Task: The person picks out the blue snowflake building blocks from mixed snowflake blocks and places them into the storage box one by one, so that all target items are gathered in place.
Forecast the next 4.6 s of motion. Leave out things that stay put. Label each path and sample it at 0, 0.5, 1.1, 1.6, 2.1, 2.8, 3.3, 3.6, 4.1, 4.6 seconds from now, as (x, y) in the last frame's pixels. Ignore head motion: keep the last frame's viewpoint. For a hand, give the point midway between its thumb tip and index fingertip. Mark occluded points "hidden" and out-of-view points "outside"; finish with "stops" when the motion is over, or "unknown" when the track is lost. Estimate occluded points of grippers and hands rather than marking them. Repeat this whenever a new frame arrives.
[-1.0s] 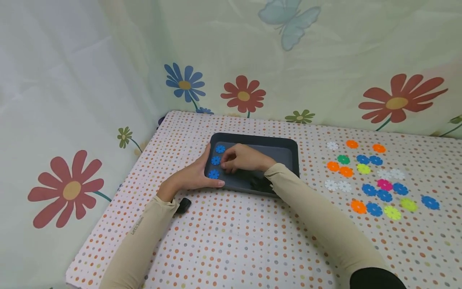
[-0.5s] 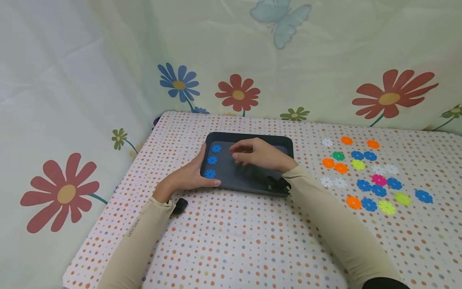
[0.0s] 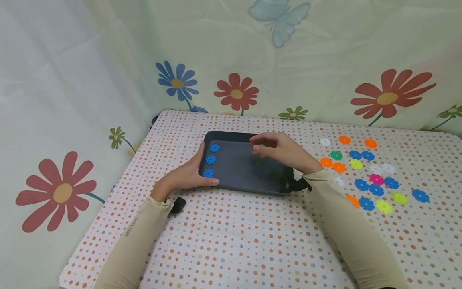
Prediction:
blue snowflake block: (355, 155) (355, 155) (355, 155) (355, 155) (355, 155) (355, 154) (353, 152) (349, 149) (328, 140) (293, 136)
right hand: (261, 146) (289, 133) (326, 126) (348, 130) (363, 143) (370, 156) (369, 152) (365, 146) (339, 137) (303, 132)

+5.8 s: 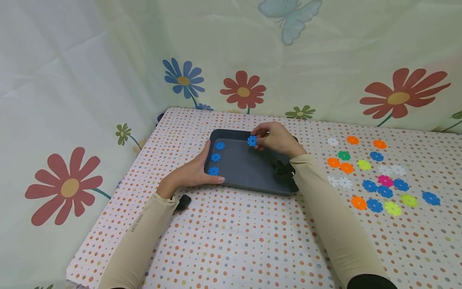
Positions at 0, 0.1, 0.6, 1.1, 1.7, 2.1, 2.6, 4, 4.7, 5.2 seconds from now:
blue snowflake block: (253, 141) (251, 141) (243, 143) (237, 144) (234, 146) stops
right hand: (264, 139) (263, 140) (254, 141) (249, 142) (247, 144) (248, 145) (247, 145) (273, 130) (297, 131) (315, 131)

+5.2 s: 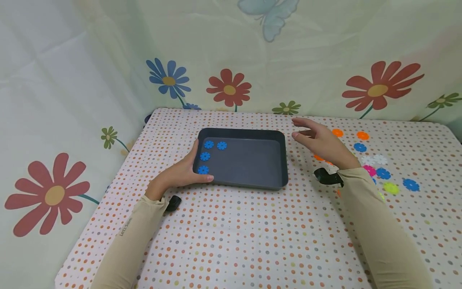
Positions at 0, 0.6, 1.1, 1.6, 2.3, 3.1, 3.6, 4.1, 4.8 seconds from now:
blue snowflake block: (360, 148) (360, 148) (360, 148) (360, 148) (360, 146) (356, 140) (357, 142) (359, 142) (345, 138)
right hand: (301, 127) (327, 124) (351, 123) (368, 135) (372, 149) (370, 143) (371, 144) (373, 143) (358, 135)

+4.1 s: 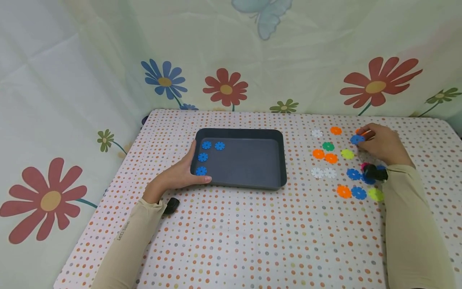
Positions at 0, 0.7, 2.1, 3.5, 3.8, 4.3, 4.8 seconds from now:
blue snowflake block: (357, 140) (343, 135) (280, 131) (233, 142) (227, 144) (219, 149) (218, 155)
right hand: (372, 140) (357, 133) (291, 127) (244, 138) (238, 140) (231, 145) (231, 151)

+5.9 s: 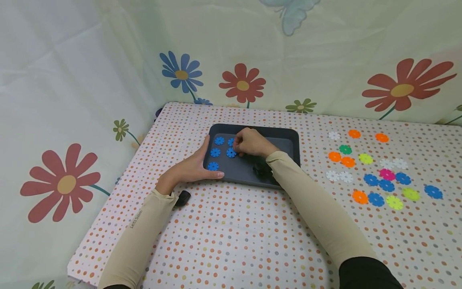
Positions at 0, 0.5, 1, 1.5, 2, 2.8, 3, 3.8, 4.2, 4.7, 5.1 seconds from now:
right hand: (245, 150) (245, 150) (244, 147) (254, 138) (283, 136) (317, 143) (325, 146) (358, 157) (375, 164) (383, 177) (386, 180)

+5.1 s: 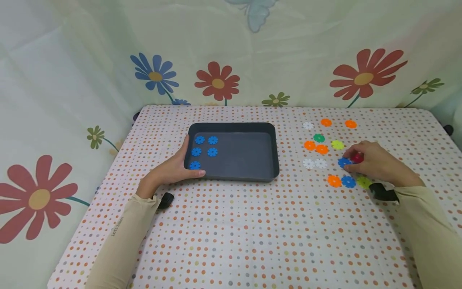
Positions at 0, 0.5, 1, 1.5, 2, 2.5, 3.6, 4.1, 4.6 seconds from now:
blue snowflake block: (345, 163) (345, 163) (344, 160) (339, 157) (321, 152) (305, 146) (273, 142) (255, 145) (239, 147)
right hand: (356, 164) (359, 159) (358, 156) (352, 153) (333, 149) (316, 143) (284, 138) (266, 140) (250, 143)

